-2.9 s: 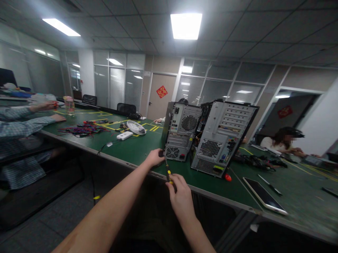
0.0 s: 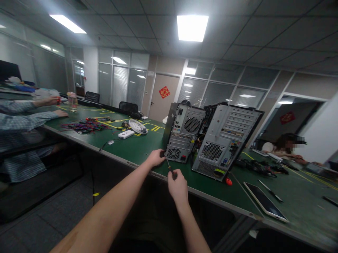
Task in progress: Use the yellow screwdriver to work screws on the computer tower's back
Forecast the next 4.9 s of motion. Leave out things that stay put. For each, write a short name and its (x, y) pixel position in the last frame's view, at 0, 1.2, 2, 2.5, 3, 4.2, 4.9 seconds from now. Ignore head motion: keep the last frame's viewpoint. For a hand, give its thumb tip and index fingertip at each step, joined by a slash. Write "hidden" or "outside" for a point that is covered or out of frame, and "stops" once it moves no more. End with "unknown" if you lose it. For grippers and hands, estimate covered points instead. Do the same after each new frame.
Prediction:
right hand: (171, 172)/(171, 175) (175, 172)/(175, 168) (170, 174)/(171, 174) (166, 174)/(166, 170) (168, 174)/(170, 177) unknown

